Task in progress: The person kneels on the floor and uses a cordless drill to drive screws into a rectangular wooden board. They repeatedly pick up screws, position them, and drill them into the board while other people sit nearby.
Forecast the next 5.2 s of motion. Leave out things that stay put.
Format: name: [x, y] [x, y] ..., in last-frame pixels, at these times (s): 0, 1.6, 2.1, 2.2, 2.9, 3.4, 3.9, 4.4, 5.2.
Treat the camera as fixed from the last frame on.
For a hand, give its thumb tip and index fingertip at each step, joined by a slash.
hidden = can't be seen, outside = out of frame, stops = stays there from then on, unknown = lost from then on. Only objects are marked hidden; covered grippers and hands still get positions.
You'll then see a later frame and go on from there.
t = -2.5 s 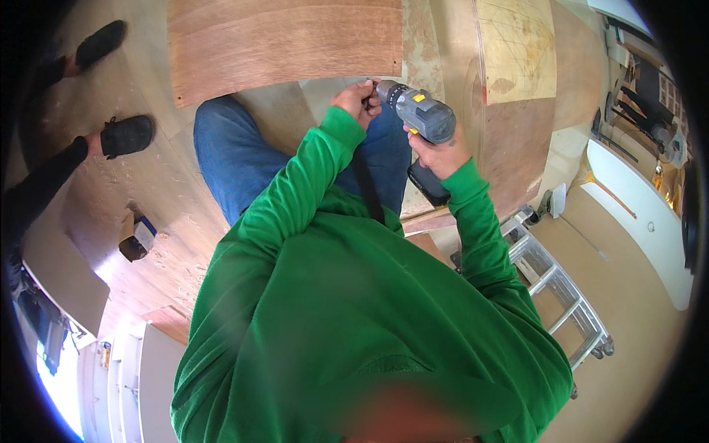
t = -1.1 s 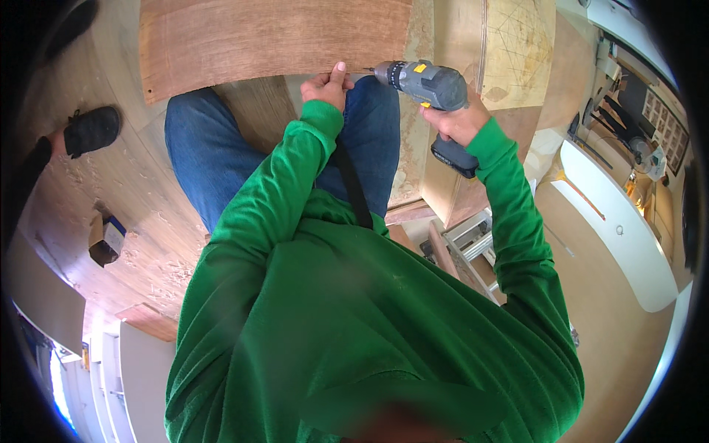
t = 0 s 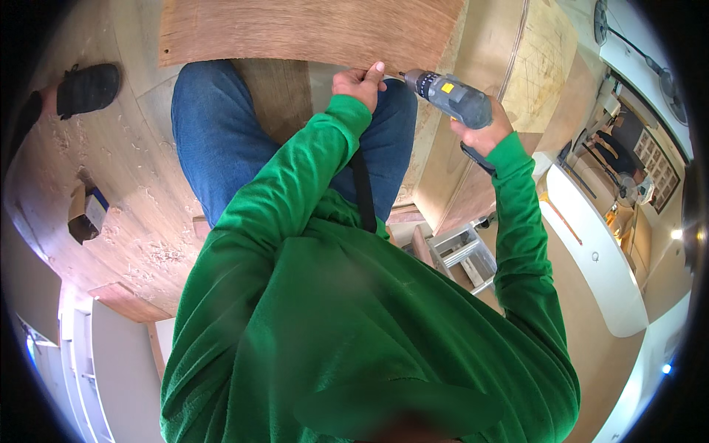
gray and yellow cordless drill: [456, 102] [406, 167] [390, 152] [387, 152] [372, 145] [371, 168] [352, 159] [344, 135] [321, 71]
small black screw: hidden hidden hidden hidden hidden [271, 77] [275, 77] [272, 68] [268, 45]
left hand: [382, 65]/[379, 82] [337, 80]/[334, 81] [298, 76]/[306, 78] [288, 76]/[295, 78] [94, 206]/[99, 193] [243, 71]/[259, 70] [262, 67]/[283, 70] [261, 61]/[283, 62] [264, 46]/[278, 37]
right hand: [452, 123]/[457, 114] [391, 186]/[394, 176] [372, 177]/[375, 162] [370, 175]/[374, 161] [357, 166]/[358, 150] [348, 191]/[354, 176] [335, 185]/[340, 173] [329, 166]/[335, 155] [316, 106]/[329, 93]

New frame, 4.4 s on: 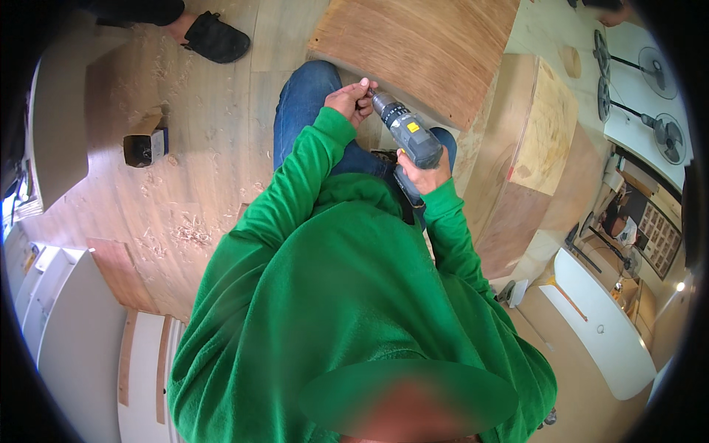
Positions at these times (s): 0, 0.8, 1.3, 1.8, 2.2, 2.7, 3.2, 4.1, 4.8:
gray and yellow cordless drill: [412, 136] [405, 82] [406, 78] [407, 73] [402, 73] [403, 79] [405, 80] [427, 122] [515, 200]
reddish plywood box panel: [419, 47] [419, 47] [419, 47] [419, 47] [419, 47] [419, 47] [419, 47] [419, 30] [427, 9]
small black screw: [369, 87] [367, 74] [366, 73] [358, 66] [357, 68] [358, 71] [361, 74] hidden hidden
left hand: [364, 79]/[376, 86] [364, 74]/[374, 72] [363, 75]/[373, 73] [347, 68]/[346, 80] [347, 69]/[346, 81] [347, 69]/[346, 81] [350, 73]/[349, 83] [331, 63]/[316, 69] [300, 33]/[284, 33]
right hand: [398, 156]/[402, 152] [403, 106]/[410, 104] [408, 103]/[412, 98] [410, 97]/[414, 92] [409, 96]/[414, 88] [406, 103]/[412, 93] [410, 104]/[416, 90] [421, 144]/[425, 135] [505, 199]/[514, 200]

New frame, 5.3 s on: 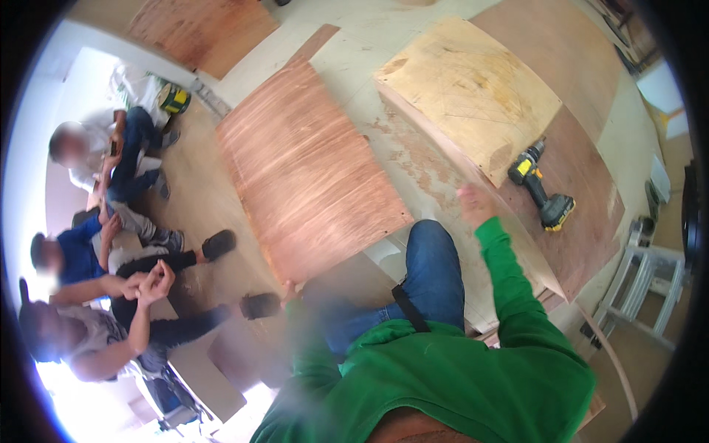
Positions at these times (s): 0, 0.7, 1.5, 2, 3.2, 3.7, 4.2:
reddish plywood box panel: [307, 172] [280, 161] [264, 159] [269, 157] [280, 190] [307, 176] [297, 187]
left hand: [288, 277]/[291, 289] [248, 254]/[253, 257] [283, 262]/[285, 271] [235, 238]/[237, 241] [305, 258]/[308, 262] [260, 216]/[258, 224] [265, 261]/[262, 262]
right hand: [460, 192]/[465, 183] [353, 237]/[358, 242] [320, 64]/[328, 52] [370, 94]/[386, 85] [367, 129]/[379, 124] [393, 170]/[396, 164] [394, 206]/[392, 200]

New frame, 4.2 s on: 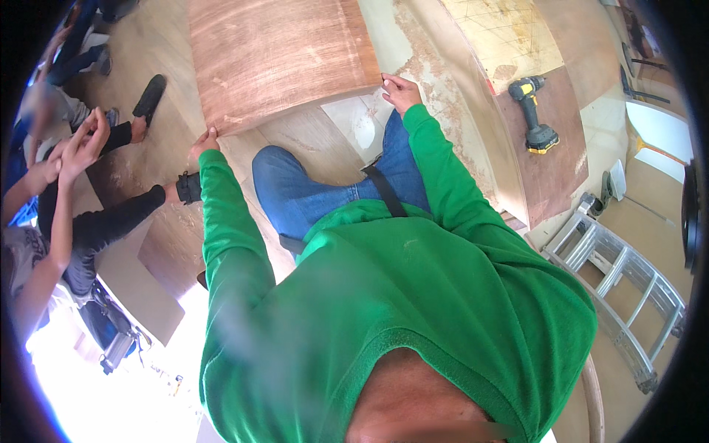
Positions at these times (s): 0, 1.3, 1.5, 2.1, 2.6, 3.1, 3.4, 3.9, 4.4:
gray and yellow cordless drill: [530, 107] [530, 107] [530, 107] [530, 107] [524, 95] [524, 135] [466, 191] [438, 193] [424, 196]
left hand: [213, 130]/[209, 133] [219, 127]/[214, 130] [224, 132]/[219, 135] [223, 173]/[225, 172] [269, 163]/[268, 158] [338, 146]/[341, 140] [388, 117]/[394, 121] [361, 126]/[368, 119] [370, 117]/[381, 116]
right hand: [383, 81]/[380, 76] [383, 73]/[382, 72] [388, 75]/[388, 76] [450, 83]/[450, 80] [515, 109]/[530, 100] [506, 134]/[509, 132] [449, 201]/[451, 187] [424, 209]/[430, 189] [416, 211]/[427, 185]

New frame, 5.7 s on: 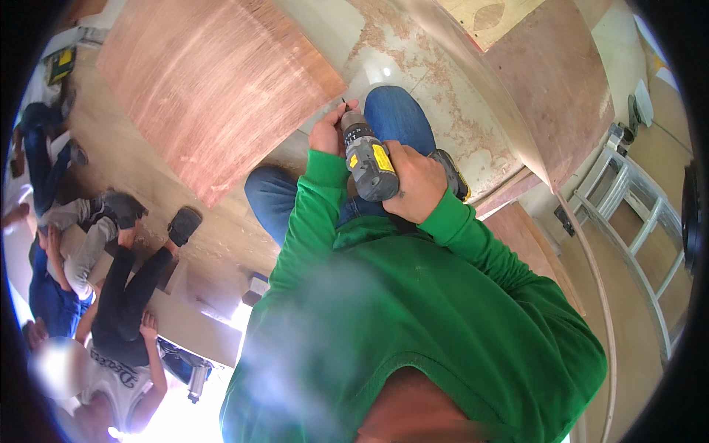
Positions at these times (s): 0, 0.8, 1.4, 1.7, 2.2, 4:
gray and yellow cordless drill: [371, 166] [358, 137] [342, 133] [337, 132] [341, 139] [339, 139]
small black screw: [343, 102] [341, 95] [333, 75] stops
left hand: [339, 106]/[354, 104] [334, 94]/[347, 96] [304, 88]/[309, 48] [310, 107]/[330, 70] [320, 101]/[330, 72] [323, 97]/[334, 75]
right hand: [387, 191]/[388, 153] [372, 159]/[375, 125] [367, 157]/[372, 125] [364, 156]/[370, 122] [369, 158]/[372, 127] [361, 154]/[371, 122]

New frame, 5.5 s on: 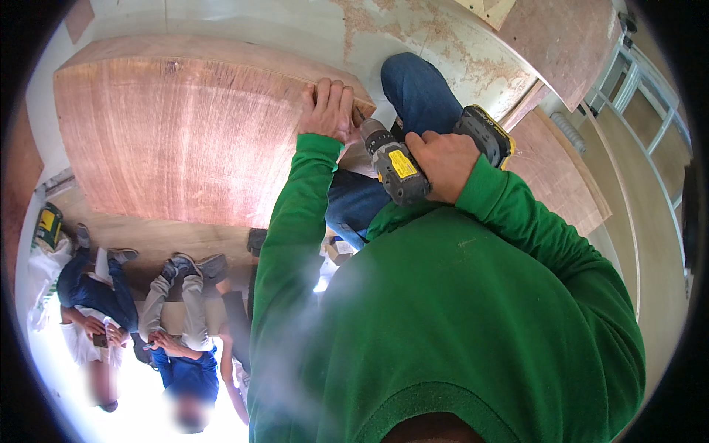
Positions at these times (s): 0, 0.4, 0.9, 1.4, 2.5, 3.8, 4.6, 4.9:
gray and yellow cordless drill: [400, 169] [395, 166] [439, 150] [418, 162] [410, 160] stops
left hand: [355, 120]/[347, 91] [356, 119]/[347, 92] [366, 115]/[366, 90] [366, 113]/[365, 90] [354, 114]/[354, 90] [353, 112]/[336, 88] [348, 104]/[337, 87] [338, 97]/[336, 85]
right hand: [417, 177]/[418, 147] [413, 174]/[412, 143] [456, 174]/[446, 134] [442, 183]/[428, 143] [430, 177]/[421, 142] [424, 178]/[419, 144] stops

